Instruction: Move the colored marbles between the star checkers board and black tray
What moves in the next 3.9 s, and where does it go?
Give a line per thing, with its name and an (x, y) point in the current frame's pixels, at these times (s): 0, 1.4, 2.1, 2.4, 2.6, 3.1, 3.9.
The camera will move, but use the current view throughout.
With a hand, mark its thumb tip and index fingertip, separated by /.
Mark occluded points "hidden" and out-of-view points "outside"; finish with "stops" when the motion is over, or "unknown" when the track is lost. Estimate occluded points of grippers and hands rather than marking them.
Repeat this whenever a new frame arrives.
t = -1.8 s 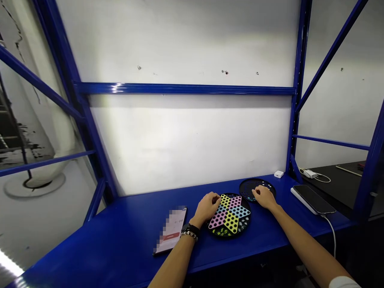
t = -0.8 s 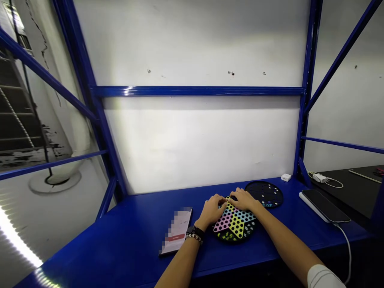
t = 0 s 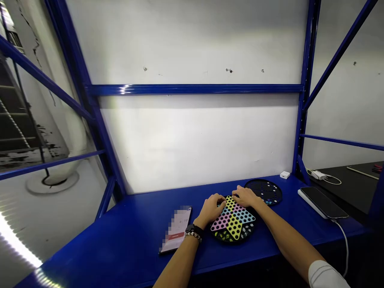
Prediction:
right hand: (232, 196)/(233, 198) (235, 195)/(240, 204) (251, 188)/(252, 191) (236, 195)/(238, 197) (236, 198)/(237, 202) (236, 198)/(238, 200) (238, 190)/(240, 194)

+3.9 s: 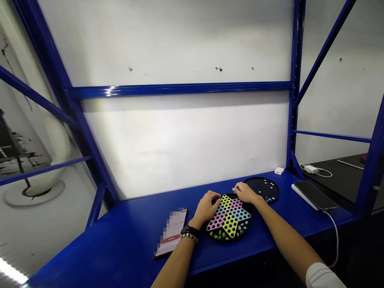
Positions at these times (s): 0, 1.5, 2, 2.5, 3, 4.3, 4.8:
left hand: (220, 198)/(222, 198) (219, 202)/(220, 203) (219, 201)/(219, 202) (219, 201)/(218, 208) (217, 203)/(214, 213) (222, 194)/(220, 205) (230, 197)/(231, 199)
right hand: (234, 188)/(236, 192) (236, 203)/(240, 193) (236, 203)/(240, 194) (236, 203)/(240, 195) (236, 203)/(240, 196) (221, 185)/(221, 203) (225, 185)/(228, 197)

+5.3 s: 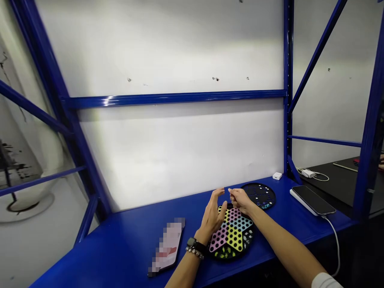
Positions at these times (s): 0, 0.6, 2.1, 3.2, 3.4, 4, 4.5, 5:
star checkers board: (231, 232) (231, 232) (231, 220) stops
left hand: (225, 201)/(225, 191) (219, 201)/(220, 195) (212, 208)/(210, 214) (214, 212)/(213, 217) (214, 213)/(213, 218) (216, 215)/(215, 222) (215, 216)/(215, 223) (214, 219)/(215, 222)
right hand: (228, 188)/(232, 196) (238, 194)/(241, 197) (228, 204)/(233, 200) stops

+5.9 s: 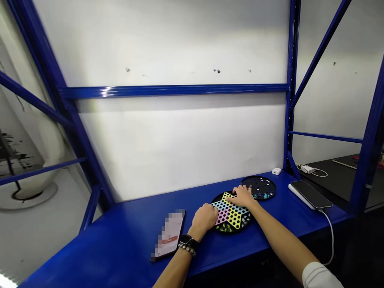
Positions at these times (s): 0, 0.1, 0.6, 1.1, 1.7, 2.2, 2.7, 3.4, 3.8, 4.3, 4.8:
star checkers board: (230, 212) (230, 212) (230, 212) (231, 213) (231, 213) (232, 211) (232, 215) (233, 211) (226, 205) (223, 205) (223, 204)
left hand: (214, 210)/(213, 215) (214, 209)/(213, 215) (213, 208)/(213, 215) (208, 193)/(209, 204) (231, 184)/(233, 185) (212, 215)/(215, 213) (217, 201)/(218, 200) (231, 206)/(229, 196) (223, 199)/(213, 194) (217, 198)/(207, 200) (218, 199)/(208, 200)
right hand: (227, 198)/(233, 196) (227, 198)/(233, 196) (227, 198)/(234, 196) (224, 184)/(227, 190) (232, 180)/(233, 188) (246, 185)/(248, 186) (219, 196)/(223, 202) (255, 183)/(256, 182) (240, 185)/(243, 186) (236, 193)/(235, 194) (235, 192)/(236, 194)

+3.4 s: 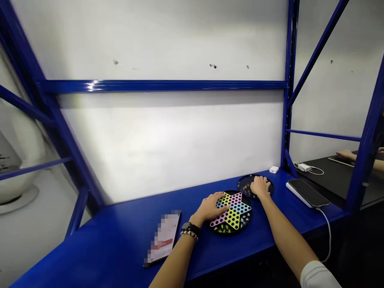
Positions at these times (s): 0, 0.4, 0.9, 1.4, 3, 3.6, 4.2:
star checkers board: (231, 212) (224, 205) (220, 206) stops
left hand: (228, 207)/(227, 196) (220, 199)/(210, 195) (214, 198)/(204, 200) stops
right hand: (253, 182)/(254, 181) (238, 185)/(240, 186) (233, 193)/(233, 194) (233, 192)/(234, 194) unknown

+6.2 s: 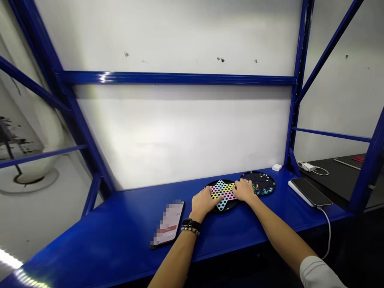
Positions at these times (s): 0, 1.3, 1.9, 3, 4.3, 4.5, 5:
right hand: (234, 186)/(236, 187) (234, 186)/(237, 189) (249, 178)/(251, 180) (231, 185)/(236, 194) (222, 199)/(222, 189) (223, 196)/(223, 190) (255, 181)/(253, 182)

